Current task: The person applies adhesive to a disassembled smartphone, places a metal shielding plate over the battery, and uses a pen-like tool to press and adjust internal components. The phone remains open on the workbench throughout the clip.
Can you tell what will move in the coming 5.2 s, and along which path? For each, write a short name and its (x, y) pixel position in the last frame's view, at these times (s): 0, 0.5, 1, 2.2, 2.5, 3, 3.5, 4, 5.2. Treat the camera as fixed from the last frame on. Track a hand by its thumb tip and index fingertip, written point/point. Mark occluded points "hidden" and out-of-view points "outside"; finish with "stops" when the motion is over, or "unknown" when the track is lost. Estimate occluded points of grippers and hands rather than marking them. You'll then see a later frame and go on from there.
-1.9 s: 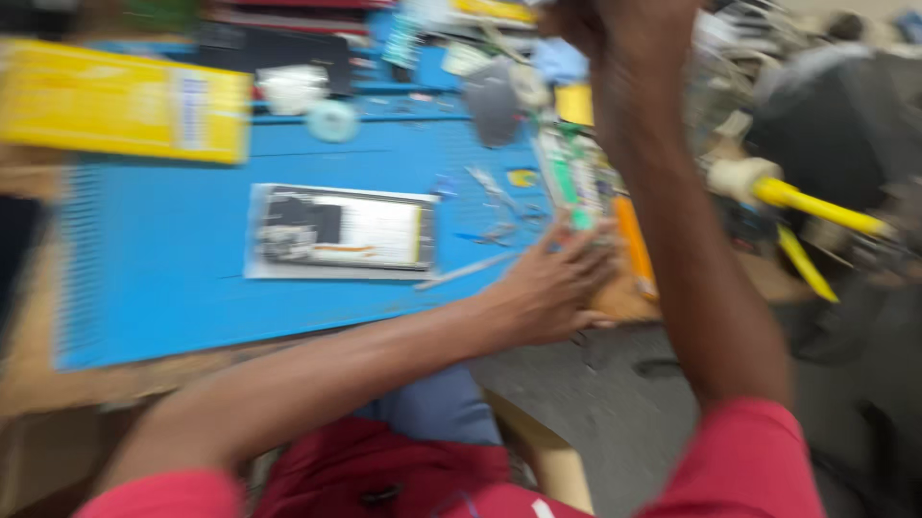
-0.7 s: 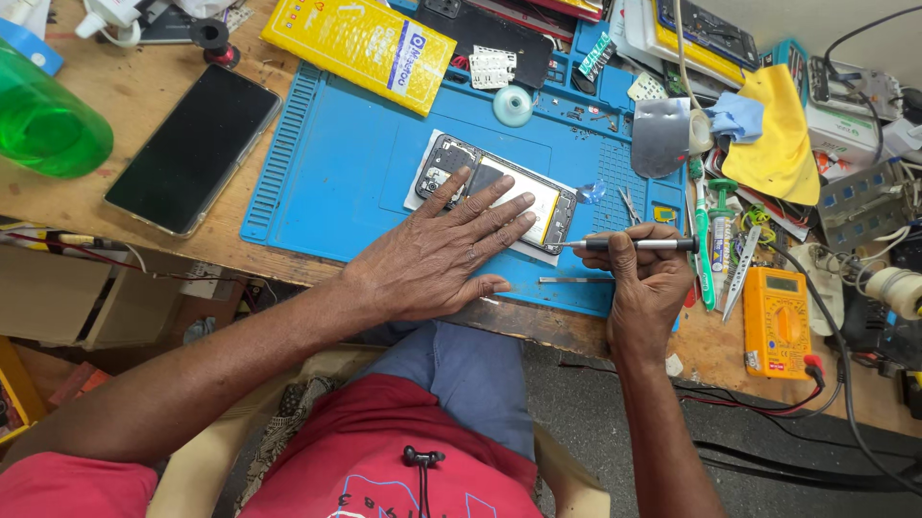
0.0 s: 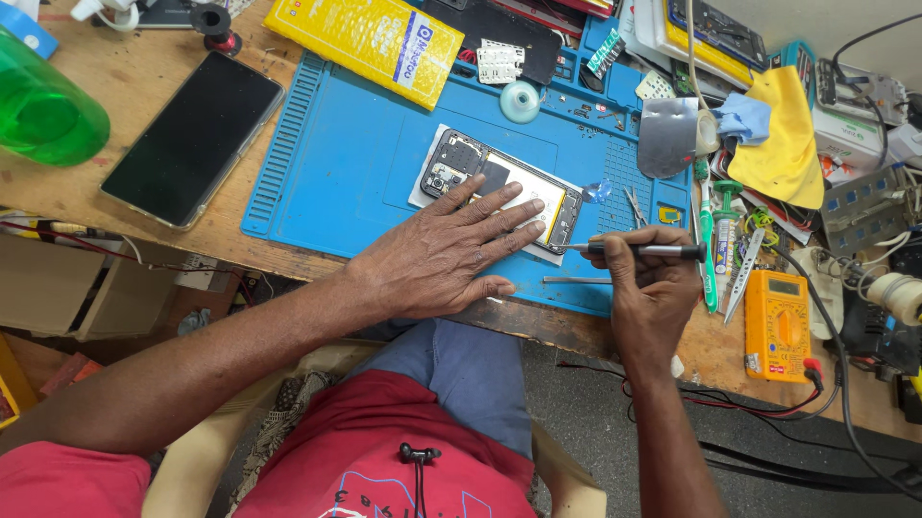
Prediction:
black and silver precision screwdriver: (637, 249) (615, 229) (614, 228) (603, 219) (609, 223) (782, 142) (668, 111) (656, 116) (554, 154)
left hand: (513, 292)/(538, 223) (511, 298)/(536, 225) (514, 296)/(538, 221) (512, 293)/(539, 219) (514, 295)/(540, 219) (518, 297)/(548, 218) (451, 217)/(457, 120) (442, 230)/(448, 126) (449, 244)/(459, 178)
right hand: (610, 238)/(624, 236) (567, 233)/(670, 175) (587, 227)/(636, 174) (572, 232)/(610, 176) (578, 232)/(622, 182) (727, 145)/(839, 100) (644, 116)/(707, 61) (636, 117)/(706, 57) (542, 162)/(591, 108)

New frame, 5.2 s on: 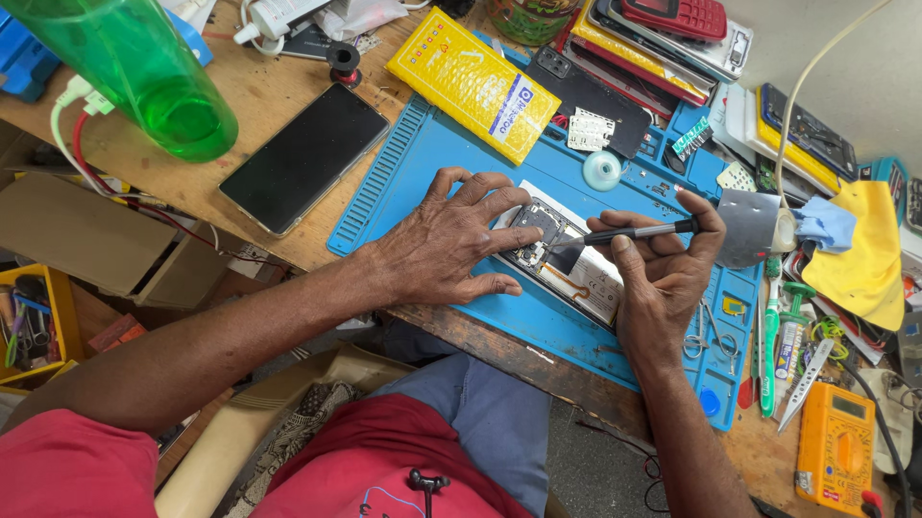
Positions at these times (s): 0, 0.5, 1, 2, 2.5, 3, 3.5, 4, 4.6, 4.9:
black and silver precision screwdriver: (631, 233) (614, 239) (591, 223) (600, 214) (592, 221) (802, 212) (757, 207) (713, 214) (640, 215) (641, 214)
left hand: (511, 299)/(533, 238) (507, 301)/(530, 222) (508, 270)/(544, 187) (513, 268)/(545, 188) (514, 274)/(545, 188) (508, 275)/(530, 197) (509, 280)/(536, 196) (509, 284)/(538, 197) (512, 296)/(542, 229) (512, 295)/(545, 230)
right hand: (618, 238)/(677, 197) (595, 246)/(646, 205) (571, 226)/(604, 167) (575, 224)/(607, 162) (569, 229)/(604, 162) (767, 201)/(879, 162) (733, 209)/(816, 169) (696, 212)/(780, 171) (628, 213)/(700, 171) (627, 214)/(696, 170)

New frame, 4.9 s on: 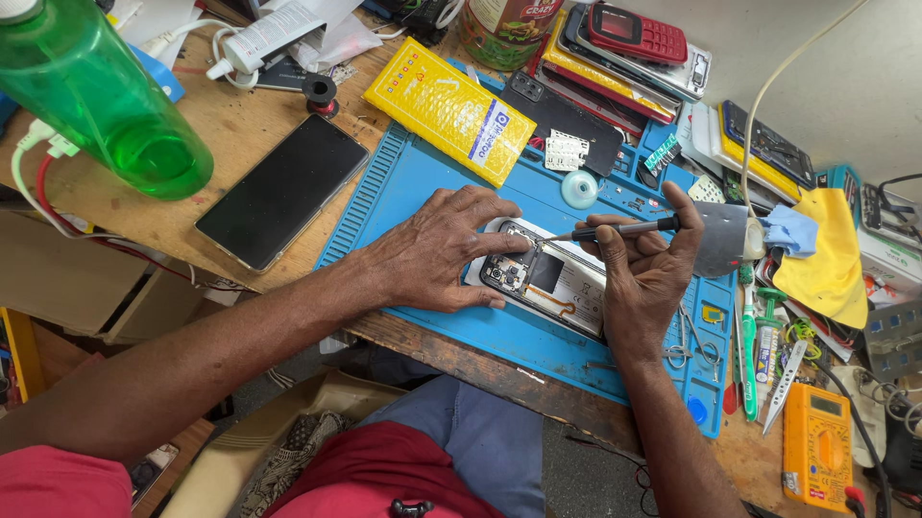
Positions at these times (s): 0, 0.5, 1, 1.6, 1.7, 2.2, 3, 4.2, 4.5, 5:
black and silver precision screwdriver: (617, 230) (614, 223) (611, 226) (611, 225) (614, 224) (614, 231) (613, 233) (605, 234) (576, 214) (577, 204)
left hand: (497, 315)/(525, 249) (492, 315)/(522, 240) (494, 316)/(525, 238) (504, 315)/(530, 239) (503, 315)/(528, 238) stops
right hand: (603, 230)/(665, 187) (609, 213)/(654, 189) (604, 215)/(647, 190) (602, 215)/(650, 190) (603, 216)/(655, 191) (600, 225)/(657, 200) (599, 227)/(653, 201) (589, 229)/(639, 200) (559, 219)/(590, 165) (558, 208)/(590, 150)

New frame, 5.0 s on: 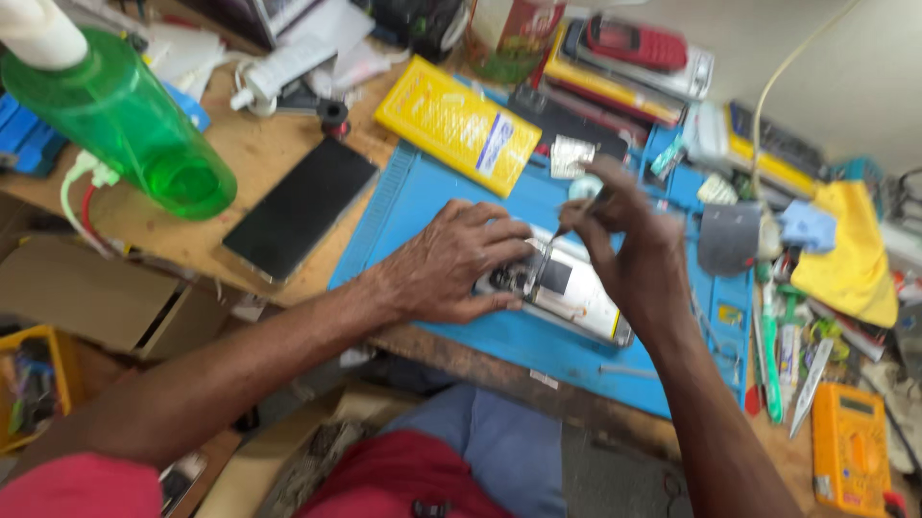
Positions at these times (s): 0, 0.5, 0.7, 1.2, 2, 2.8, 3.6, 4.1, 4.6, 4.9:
black and silver precision screwdriver: (579, 214) (582, 215) (579, 214) (572, 228) (748, 219) (637, 227) (582, 211) stops
left hand: (512, 313)/(529, 248) (518, 317)/(531, 261) (518, 317)/(530, 264) (514, 314)/(530, 261) (499, 316)/(523, 239) (494, 310)/(520, 222) (485, 311)/(510, 225) stops
right hand: (561, 219)/(588, 162) (564, 221)/(584, 171) (559, 221)/(580, 171) (561, 228)/(577, 170) (721, 219)/(799, 178) (622, 218)/(678, 175) (565, 197)/(615, 164) stops

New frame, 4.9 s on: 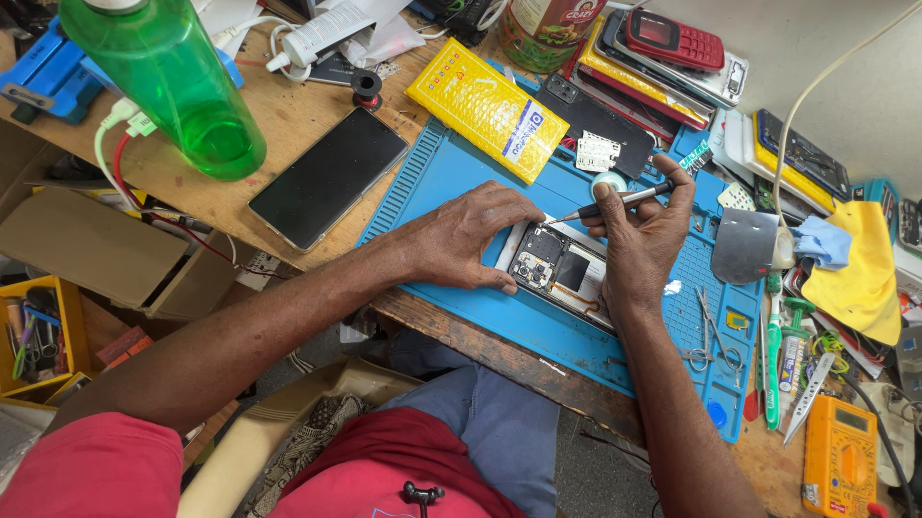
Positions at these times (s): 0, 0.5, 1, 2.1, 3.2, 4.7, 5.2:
black and silver precision screwdriver: (611, 204) (573, 206) (577, 202) (571, 204) (760, 221) (618, 206) (620, 207)
opened smartphone with exposed battery: (572, 275) (573, 281) (580, 288) (581, 291) (586, 282) stops
left hand: (507, 296)/(542, 216) (506, 296)/(542, 204) (512, 297)/(530, 254) (514, 295)/(532, 255) (515, 291)/(545, 235) (519, 292)/(548, 220) (520, 294)/(549, 220)
right hand: (599, 188)/(655, 160) (562, 211)/(588, 160) (556, 200)/(587, 136) (551, 206)/(576, 136) (735, 217)/(813, 180) (608, 194)/(658, 163) (611, 193)/(660, 164)

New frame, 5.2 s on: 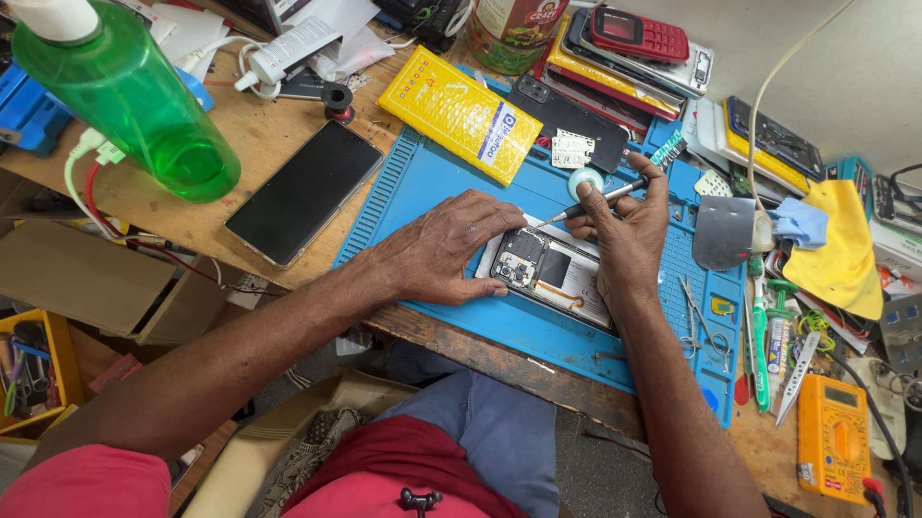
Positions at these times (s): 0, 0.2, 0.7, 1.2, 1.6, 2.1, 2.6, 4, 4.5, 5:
black and silver precision screwdriver: (594, 203) (595, 203) (592, 203) (606, 204) (601, 202) (561, 203) (555, 202) (565, 201) (749, 222) (759, 227)
left hand: (499, 296)/(522, 220) (500, 296)/(521, 220) (499, 297)/(527, 223) (501, 295)/(523, 215) (499, 297)/(523, 213) (499, 298)/(522, 223) (503, 291)/(518, 240) (505, 293)/(524, 240) (500, 288)/(518, 235) (499, 288)/(527, 214)
right hand: (583, 189)/(630, 157) (582, 189)/(629, 160) (580, 189)/(627, 160) (587, 190)/(651, 156) (581, 191)/(644, 154) (536, 202)/(563, 146) (537, 202)/(559, 138) (562, 211)/(590, 157) (729, 218)/(806, 178) (724, 214)/(816, 182)

